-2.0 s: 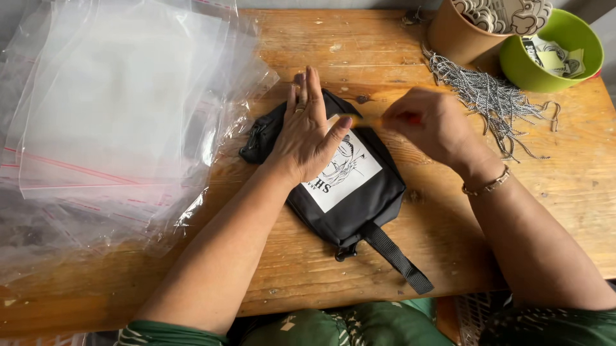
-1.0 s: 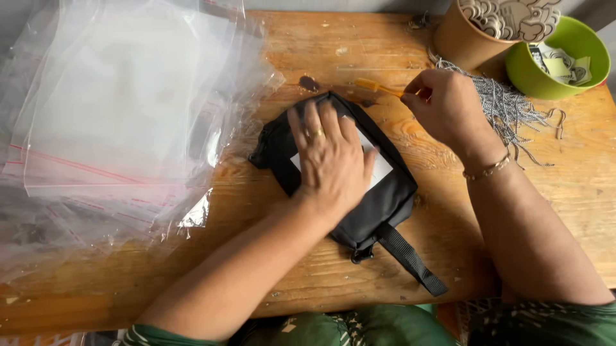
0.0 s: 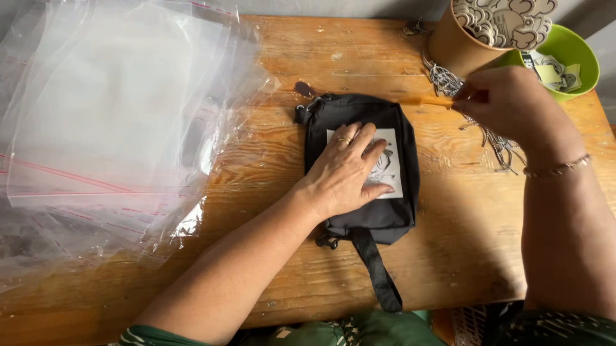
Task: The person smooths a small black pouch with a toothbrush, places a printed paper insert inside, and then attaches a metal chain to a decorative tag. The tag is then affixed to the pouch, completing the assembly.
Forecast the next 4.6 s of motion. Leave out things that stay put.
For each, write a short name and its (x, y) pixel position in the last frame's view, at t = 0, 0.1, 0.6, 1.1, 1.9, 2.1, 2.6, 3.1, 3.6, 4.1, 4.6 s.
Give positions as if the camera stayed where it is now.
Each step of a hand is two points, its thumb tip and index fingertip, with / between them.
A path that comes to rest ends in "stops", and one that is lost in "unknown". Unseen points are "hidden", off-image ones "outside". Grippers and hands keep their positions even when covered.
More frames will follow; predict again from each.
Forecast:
black pouch with white printed label: (362, 167) (361, 165) (348, 159) (348, 164) (315, 162) (308, 160) (318, 154) (316, 151) (330, 160) (330, 165) (331, 171)
orange toothbrush: (447, 102) (423, 100) (412, 104) (396, 112) (430, 112) (434, 113) (471, 116) stops
left hand: (391, 190)/(383, 143) (390, 188)/(382, 141) (381, 179)/(364, 132) (381, 170)/(351, 133) (364, 166)/(331, 122) (388, 196)/(359, 160) (371, 137)/(356, 150) (358, 134)/(352, 147) (365, 148)/(347, 159) (373, 164)/(393, 154) (392, 157)/(387, 142)
right hand: (457, 106)/(464, 106) (425, 102)/(431, 94) (414, 107)/(413, 104) (400, 109)/(400, 111) (435, 116)/(426, 101) (428, 111)/(428, 101) (421, 139)/(417, 132) (385, 132)/(385, 126) (399, 135)/(402, 111) (407, 135)/(415, 139) (405, 152)/(398, 153)

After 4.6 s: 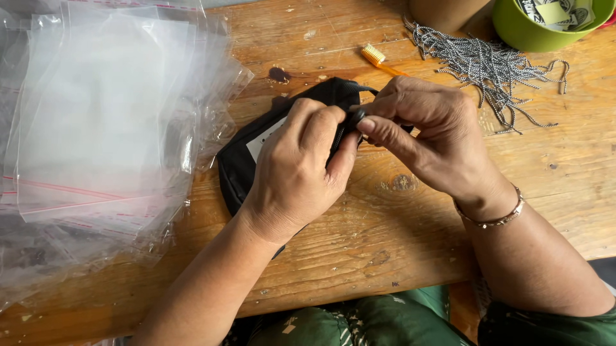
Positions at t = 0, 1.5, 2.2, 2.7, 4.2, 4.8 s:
black pouch with white printed label: (289, 154) (281, 152) (294, 173) (290, 179) (295, 136) (296, 129)
left hand: (352, 131)/(342, 116) (320, 129)/(307, 127) (319, 117)/(307, 126) (320, 122)/(304, 118) (343, 114)/(346, 107) (321, 110)/(299, 77)
right hand: (362, 124)/(359, 126) (335, 133)/(335, 88) (331, 128)/(328, 106) (322, 122)/(320, 104) (353, 112)/(359, 113) (363, 106)/(357, 115)

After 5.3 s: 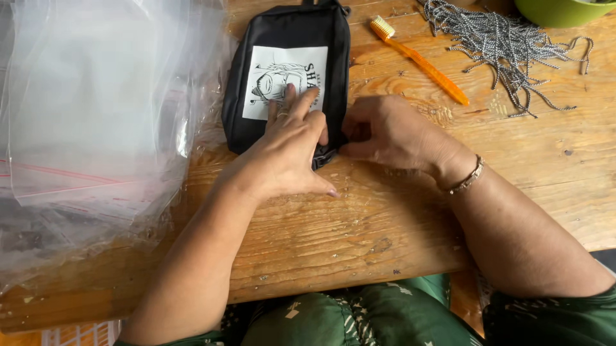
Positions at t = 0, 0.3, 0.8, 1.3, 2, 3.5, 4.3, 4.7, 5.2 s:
black pouch with white printed label: (287, 85) (289, 71) (303, 62) (300, 56) (290, 65) (370, 124) (348, 151) (343, 134) (350, 131)
left hand: (335, 196)/(316, 153) (336, 149)/(323, 104) (325, 127)/(320, 102) (310, 118)/(323, 98) (318, 119)/(313, 111) (324, 86)/(291, 62) (329, 126)/(304, 99) (318, 127)/(297, 115) (342, 126)/(325, 100)
right hand: (348, 154)/(351, 141) (350, 113)/(360, 99) (331, 122)/(339, 111) (318, 126)/(319, 104) (351, 85)/(354, 82) (413, 87)/(395, 69) (383, 73)/(377, 33) (347, 87)/(339, 80) (454, 23)/(458, 19)

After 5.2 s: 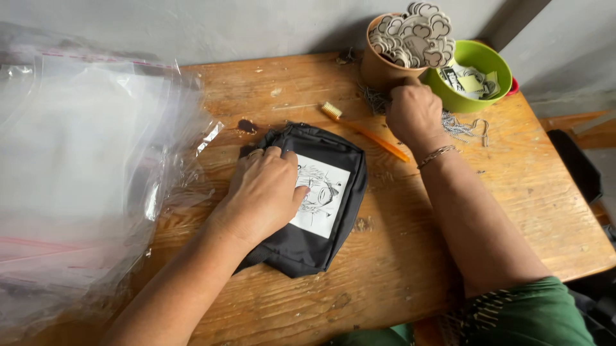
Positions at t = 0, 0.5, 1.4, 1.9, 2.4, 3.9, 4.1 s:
skull and crossbones tag: hidden hidden (415, 42) (415, 15) (330, 115) (341, 111) (343, 112)
black-and-white chain-like string: hidden hidden (437, 63) (410, 75) (367, 94) (346, 116) (348, 117)
left hand: (302, 190)/(287, 167) (336, 124)/(322, 110) (408, 44)/(404, 56) (442, 14)/(406, 56) (331, 100)/(311, 115) (321, 122)/(334, 103) (323, 123)/(336, 104)
right hand: (391, 106)/(394, 103) (399, 95)/(397, 92) (429, 61)/(429, 56) (428, 40)/(435, 68) (375, 93)/(362, 93) (351, 113)/(358, 115) (353, 112)/(360, 116)

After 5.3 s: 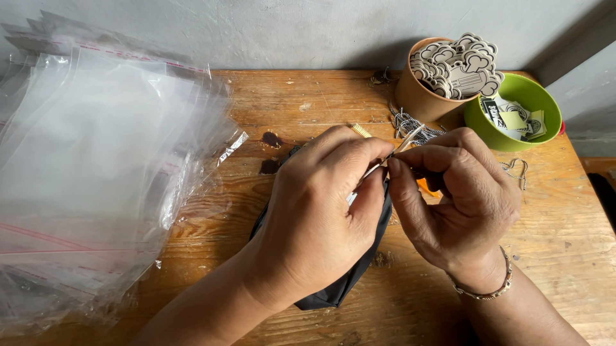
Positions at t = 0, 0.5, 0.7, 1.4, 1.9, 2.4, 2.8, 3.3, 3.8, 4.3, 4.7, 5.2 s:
skull and crossbones tag: (387, 161) (394, 158) (397, 162) (399, 167) (405, 181) (397, 212) (398, 205) (381, 151) (353, 183) (357, 191) (359, 222) (342, 205)
black-and-white chain-like string: (389, 161) (403, 165) (406, 173) (420, 177) (421, 183) (403, 200) (394, 178) (366, 128) (360, 172) (393, 149) (356, 166) (389, 143)
left hand: (369, 166)/(392, 149) (364, 165)/(381, 155) (368, 167)/(383, 158) (391, 175)/(410, 154) (394, 190)/(403, 179) (394, 200)/(398, 194) (382, 172)/(387, 178) (337, 105)/(342, 118) (344, 109)/(341, 125) (390, 151)/(386, 150) (397, 204)/(378, 199) (392, 169)/(373, 184)
right hand: (397, 157)/(402, 167) (414, 164)/(417, 166) (416, 171)/(423, 181) (406, 163)/(415, 174) (413, 186)/(423, 200) (408, 195)/(408, 200) (416, 186)/(408, 186) (397, 154)/(387, 116) (380, 207)/(361, 186) (405, 157)/(381, 159) (400, 173)/(382, 170) (410, 167)/(388, 160)

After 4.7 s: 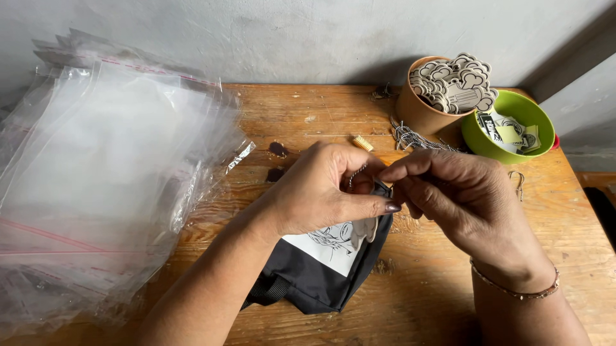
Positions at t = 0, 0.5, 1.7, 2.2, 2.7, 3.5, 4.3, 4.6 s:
black pouch with white printed label: (321, 240) (321, 240) (321, 240) (322, 228) (320, 229) (321, 210) (332, 216) (335, 218)
skull and crossbones tag: (363, 226) (347, 209) hidden (483, 247) (346, 240) (347, 215) (359, 216) (358, 217)
black-and-white chain-like string: (360, 173) (391, 152) (412, 165) (355, 191) (323, 205) (341, 189) stops
left hand: (399, 209)/(380, 204) (394, 176)/(376, 190) (386, 156)/(405, 115) (330, 176)/(302, 173) (308, 185)/(300, 176) (319, 155)/(326, 137) (311, 167)/(314, 140) (316, 165)/(326, 162)
right hand: (401, 180)/(384, 178) (410, 175)/(390, 169) (388, 172)/(381, 165) (484, 232)/(499, 244) (325, 205)/(332, 209) (341, 188)/(342, 189) (344, 187)/(338, 188) (339, 183)/(340, 184)

